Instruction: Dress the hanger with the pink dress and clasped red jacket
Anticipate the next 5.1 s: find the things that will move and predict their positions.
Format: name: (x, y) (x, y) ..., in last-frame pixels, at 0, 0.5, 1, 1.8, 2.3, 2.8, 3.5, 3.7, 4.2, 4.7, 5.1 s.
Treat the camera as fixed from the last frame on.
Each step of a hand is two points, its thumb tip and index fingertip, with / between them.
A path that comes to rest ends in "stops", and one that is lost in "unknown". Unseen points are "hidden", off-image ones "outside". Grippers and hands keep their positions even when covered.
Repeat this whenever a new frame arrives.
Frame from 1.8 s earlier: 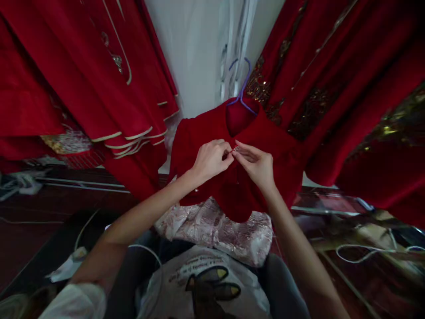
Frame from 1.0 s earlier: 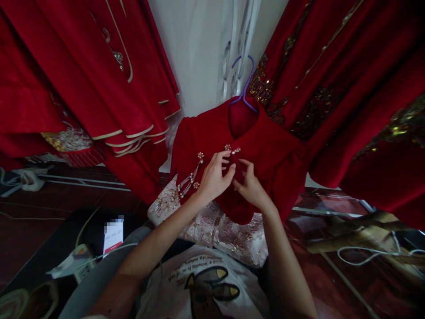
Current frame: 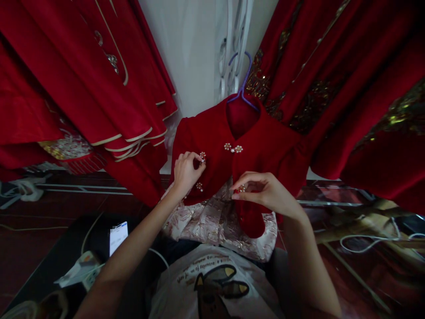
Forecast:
left hand: (204, 162)/(201, 162) (208, 164)/(207, 160) (208, 164)/(211, 160) (204, 161)/(204, 157) (203, 162)/(200, 156) (207, 161)/(205, 155) (202, 185)/(205, 179) (205, 194)/(209, 186) (202, 193)/(206, 189) stops
right hand: (235, 197)/(232, 191) (215, 163)/(213, 156) (216, 162)/(213, 158) (213, 159)/(207, 154) (212, 158)/(207, 153) (211, 158)/(205, 153) (223, 178)/(219, 177) (217, 185)/(216, 183) (211, 188)/(216, 188) (211, 188)/(211, 185) (211, 188)/(210, 184)

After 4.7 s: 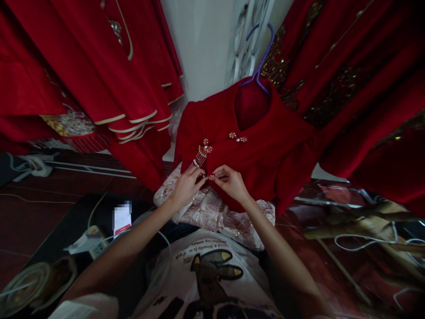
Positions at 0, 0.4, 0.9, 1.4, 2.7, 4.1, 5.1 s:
left hand: (205, 179)/(205, 178) (204, 179)/(207, 177) (208, 179)/(208, 175) (206, 178)/(209, 175) (208, 179)/(207, 178) (207, 152)/(212, 150) (227, 144)/(230, 140)
right hand: (213, 178)/(214, 175) (213, 177)/(213, 174) (213, 176)/(213, 175) (213, 176)/(213, 175) (214, 180)/(215, 178) (225, 190)/(229, 189) (232, 194)/(236, 193)

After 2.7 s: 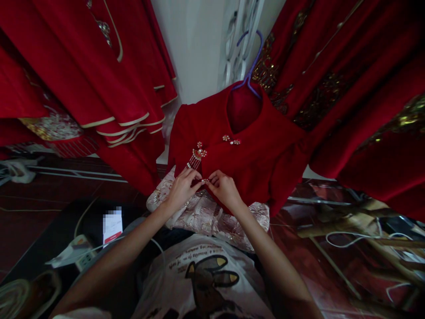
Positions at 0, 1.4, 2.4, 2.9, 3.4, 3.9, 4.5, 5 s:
red jacket with pearl clasps: (239, 148) (238, 151) (240, 152) (242, 153) (243, 151) (244, 118) (281, 210) (281, 210)
pink brocade dress: (209, 217) (209, 217) (209, 217) (209, 217) (209, 217) (209, 217) (216, 191) (217, 191)
left hand: (202, 182)/(200, 181) (201, 154)/(206, 153) (220, 147)/(223, 143) (235, 144)/(237, 142) (215, 135)/(215, 134) unknown
right hand: (208, 182)/(209, 181) (218, 193)/(222, 191) (226, 197)/(229, 196) (236, 198)/(233, 196) (219, 142)/(225, 129) (260, 147)/(292, 128) (300, 116)/(301, 138) (297, 129)/(292, 126)

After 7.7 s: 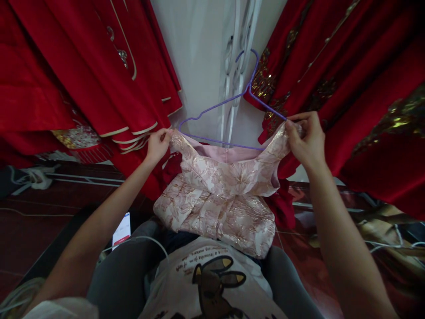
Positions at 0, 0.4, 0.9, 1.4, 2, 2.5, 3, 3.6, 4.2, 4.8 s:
red jacket with pearl clasps: (282, 208) (282, 208) (282, 208) (282, 208) (282, 208) (282, 208) (230, 176) (183, 147) (199, 141) (209, 138)
left hand: (172, 130)/(173, 135) (171, 128)/(175, 132) (175, 134)/(175, 136) (175, 130)/(175, 134) (171, 132)/(171, 134) (199, 111)/(196, 116) unknown
right hand: (287, 125)/(288, 120) (289, 124)/(291, 119) (288, 124)/(290, 118) (288, 124)/(290, 118) (290, 128)/(286, 114) (285, 125)/(284, 120) (283, 125)/(283, 122) (281, 128)/(284, 125) (248, 108)/(241, 127) (248, 116)/(247, 110)

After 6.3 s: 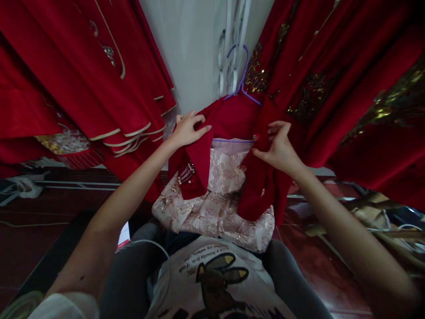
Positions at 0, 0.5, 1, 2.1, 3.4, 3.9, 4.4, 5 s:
red jacket with pearl clasps: (234, 131) (232, 132) (237, 148) (239, 149) (239, 144) (238, 151) stops
left hand: (210, 128)/(203, 128) (200, 133)/(198, 132) (220, 152)/(220, 143) (234, 149)/(233, 148) (235, 158)/(240, 157) (205, 161)/(199, 158) (206, 154)/(205, 153) (208, 159)/(207, 154)
right hand: (254, 148)/(267, 125) (258, 142)/(258, 141) (231, 152)/(229, 143) (240, 145)/(241, 138) (263, 159)/(262, 146) (231, 178)/(234, 166) (214, 157)/(226, 153) (212, 156)/(221, 152)

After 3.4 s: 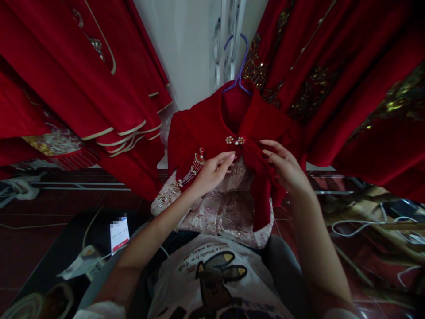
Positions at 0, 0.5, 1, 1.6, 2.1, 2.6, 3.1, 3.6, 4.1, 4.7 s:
red jacket with pearl clasps: (238, 140) (236, 148) (233, 146) (233, 145) (234, 145) (233, 146) stops
left hand: (233, 155)/(238, 154) (203, 159)/(196, 156) (204, 152)/(202, 151) (205, 156)/(205, 152) (206, 155)/(204, 142) (204, 183)/(204, 175) (202, 185)/(201, 184) (200, 185)/(199, 182) (204, 186)/(203, 183) (204, 186)/(204, 182)
right hand: (261, 156)/(260, 142) (229, 176)/(233, 163) (212, 154)/(224, 150) (209, 153)/(218, 150) (215, 153)/(222, 147) (230, 159)/(235, 151) (205, 182)/(210, 177) (220, 183)/(227, 177) (211, 190)/(207, 182) (206, 182)/(204, 180)

